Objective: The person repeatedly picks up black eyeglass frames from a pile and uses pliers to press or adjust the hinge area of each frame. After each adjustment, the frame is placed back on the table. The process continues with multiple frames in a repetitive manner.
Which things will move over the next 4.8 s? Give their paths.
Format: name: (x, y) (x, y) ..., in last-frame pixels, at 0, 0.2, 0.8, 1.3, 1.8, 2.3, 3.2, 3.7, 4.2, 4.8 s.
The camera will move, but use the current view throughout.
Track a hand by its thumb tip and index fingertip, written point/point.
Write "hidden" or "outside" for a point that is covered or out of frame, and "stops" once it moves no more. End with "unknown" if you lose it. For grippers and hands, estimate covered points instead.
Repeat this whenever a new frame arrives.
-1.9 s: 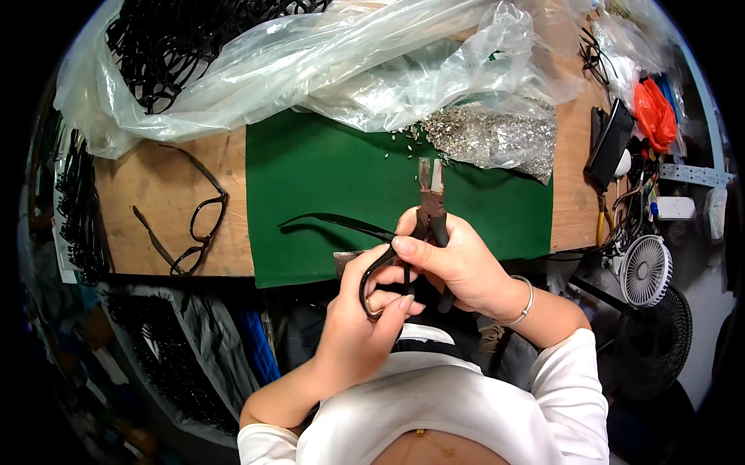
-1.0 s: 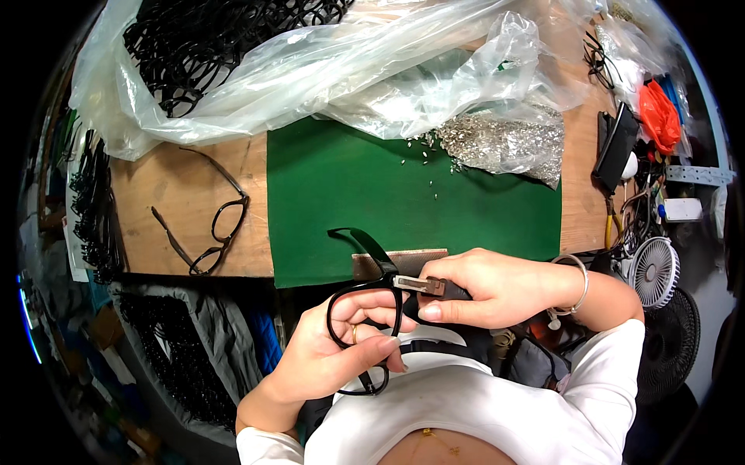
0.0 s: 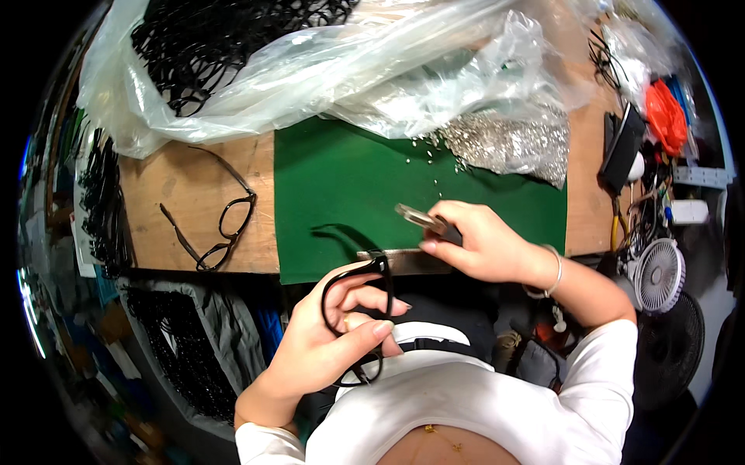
flat-jaw pliers with dark handles: (435, 226) (450, 210) (449, 222) (433, 213) (449, 195) (450, 237) (450, 231) (436, 290) (452, 257) (452, 198)
black eyeglass frame: (362, 302) (310, 220) (219, 230) stops
black eyeglass frame: hidden hidden hidden (250, 90) (336, 218) (370, 193) (377, 184) (376, 197) (372, 194) (340, 258)
left hand: (377, 321)/(374, 264) (322, 244)/(311, 207) (182, 115)/(174, 104) (184, 90)/(209, 94) (373, 298)/(303, 224) (419, 286)/(350, 204) (419, 289)/(346, 193) (410, 301)/(354, 202) (410, 291)/(356, 199) (378, 325)/(323, 235)
right hand: (432, 248)/(437, 232) (438, 238)/(446, 228) (438, 246)/(450, 238) (456, 223)/(445, 189) (458, 212)/(462, 199) (452, 254)/(452, 236) (433, 273)/(432, 272) (431, 320)/(450, 304) (445, 292)/(456, 276) (471, 213)/(462, 200)

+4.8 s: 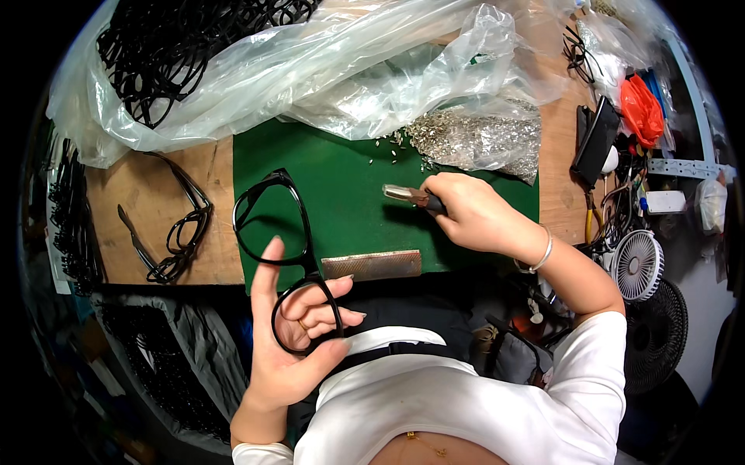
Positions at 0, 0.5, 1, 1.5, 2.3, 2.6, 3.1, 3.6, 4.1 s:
flat-jaw pliers with dark handles: (419, 198) (431, 214) (418, 221) (426, 281) (406, 283) (394, 226) (414, 226) (401, 210) (423, 189)
black eyeglass frame: (303, 267) (360, 265) (370, 273) (357, 312) (356, 316) (339, 315) (178, 218) (180, 236) (180, 236)
left hand: (346, 338)/(283, 245) (383, 303)/(361, 256) (395, 309)/(377, 252) (377, 344)/(379, 289) (375, 343)/(378, 294) (353, 328)/(348, 265) (192, 200)/(178, 178) (180, 66)/(172, 64) (144, 298)/(149, 237)
right hand: (439, 212)/(429, 199) (415, 241)/(422, 227) (386, 246)/(391, 254) (421, 313)/(423, 301) (405, 315)/(423, 293) (399, 261)/(409, 241) (407, 255)/(415, 240) (418, 223)/(418, 187) (433, 202)/(437, 192)

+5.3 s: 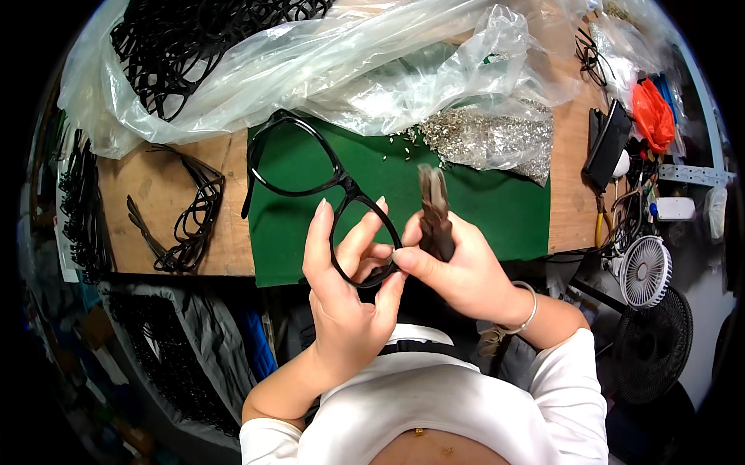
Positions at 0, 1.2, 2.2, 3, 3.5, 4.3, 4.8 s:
flat-jaw pliers with dark handles: (435, 221) (405, 284) (426, 197) (431, 212) (446, 227) (418, 236) (425, 293)
black eyeglass frame: (341, 188) (350, 190) (345, 260) (381, 266) (366, 303) (373, 299) (353, 311)
left hand: (397, 271)/(328, 205) (383, 294)/(318, 195) (361, 284)/(370, 280) (405, 295)/(388, 244) (387, 329)/(379, 263) (393, 329)/(390, 272) (371, 347)/(381, 298)
right hand: (400, 256)/(408, 251) (403, 316)/(419, 291) (438, 214)/(447, 203) (396, 238)/(402, 239) (414, 267)/(416, 258) (392, 267)/(398, 265) (417, 319)/(421, 299)

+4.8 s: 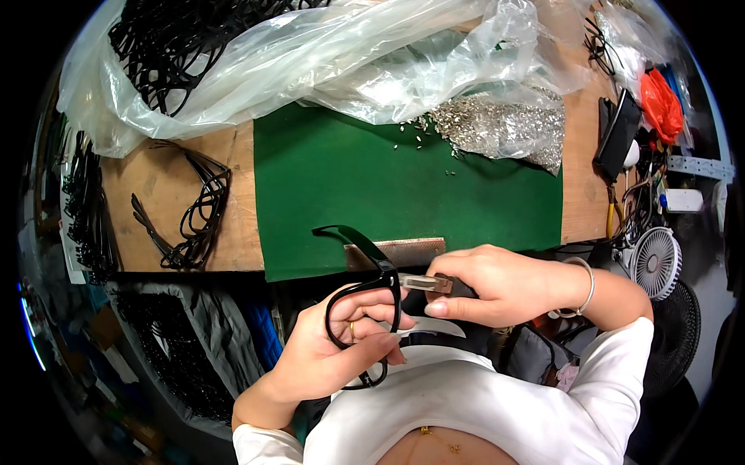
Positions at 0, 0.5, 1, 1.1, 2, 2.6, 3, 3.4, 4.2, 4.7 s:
flat-jaw pliers with dark handles: (441, 285) (416, 278) (424, 225) (432, 223) (441, 235) (441, 225) (457, 169) (447, 171) (458, 205) (448, 215)
black eyeglass frame: (368, 305) (373, 307) (335, 286) (301, 248) (186, 217) stops
black eyeglass frame: hidden hidden hidden hidden hidden (192, 215) (336, 216) (357, 201) (344, 179) (357, 168)
left hand: (386, 342)/(396, 291) (392, 335)/(396, 292) (361, 310)/(352, 248) (329, 284)/(309, 224) (163, 104)/(157, 98) (107, 270)/(138, 215) (377, 299)/(306, 222) (403, 302)/(321, 199) (422, 259)/(336, 200) (423, 277)/(332, 183)
right hand: (433, 312)/(436, 292) (416, 302)/(444, 280) (421, 253)/(431, 233) (424, 250)/(432, 232) (435, 260)/(443, 242) (459, 232)/(464, 194) (465, 184)/(469, 174) (458, 186)/(470, 180) (423, 242)/(426, 240) (428, 259)/(420, 252)

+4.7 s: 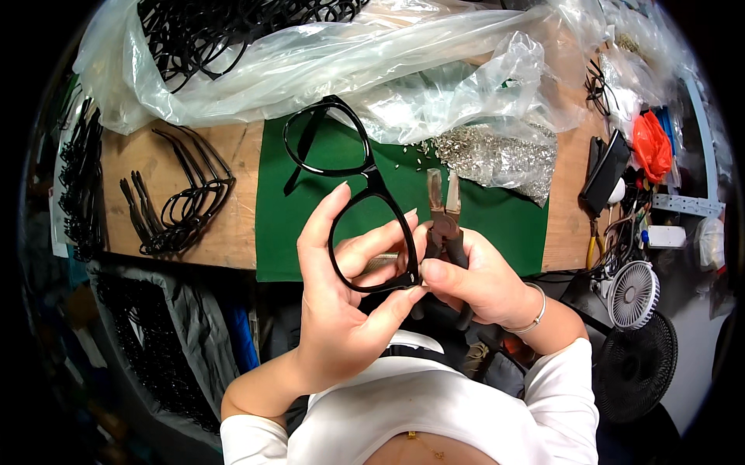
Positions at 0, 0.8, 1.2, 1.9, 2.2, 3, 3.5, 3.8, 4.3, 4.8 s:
flat-jaw pliers with dark handles: (445, 232) (452, 234) (436, 227) (435, 238) (435, 236) (434, 242) (416, 305) (403, 305) (441, 211) (443, 190)
black eyeglass frame: (367, 181) (351, 179) (365, 172) (357, 181) (357, 183) (360, 185) (349, 200) (359, 205) (360, 192) (353, 258)
left hand: (415, 288)/(342, 192) (403, 265)/(342, 202) (411, 280)/(335, 177) (403, 288)/(329, 189) (403, 293)/(327, 185) (401, 289)/(335, 192) (384, 320)/(315, 201) (380, 314)/(325, 204) (393, 292)/(338, 194) (378, 333)/(333, 243)
right hand: (425, 270)/(415, 264) (411, 256)/(413, 244) (413, 259)/(406, 258) (404, 275)/(399, 261) (405, 275)/(397, 262) (401, 273)/(392, 252) (411, 334)/(420, 322) (402, 334)/(427, 318) (443, 233)/(455, 195) (447, 207)/(456, 201)

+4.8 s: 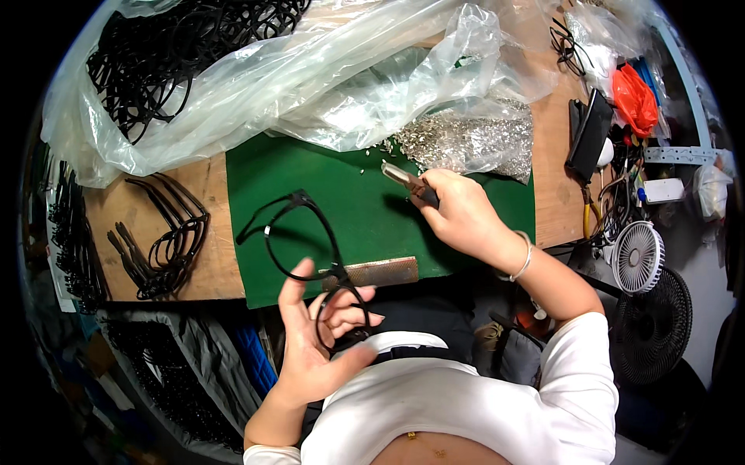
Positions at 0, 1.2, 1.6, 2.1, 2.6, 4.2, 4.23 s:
flat-jaw pliers with dark handles: (416, 186) (396, 192) (405, 243) (400, 198) (427, 233) (393, 288) (394, 289)
black eyeglass frame: (328, 276) (314, 255) (329, 286) (340, 282) (380, 270) (349, 325) (350, 326)
left hand: (366, 345)/(306, 264) (341, 267)/(309, 224) (354, 307)/(323, 259) (367, 307)/(343, 265) (401, 299)/(372, 254) (371, 349)/(367, 301) (373, 350)/(369, 301)
right hand: (422, 203)/(430, 194) (412, 197)/(403, 176) (431, 237)/(417, 207) (413, 214)/(417, 199) (388, 249)/(394, 246) (402, 315)/(419, 290) (406, 320)/(420, 294)

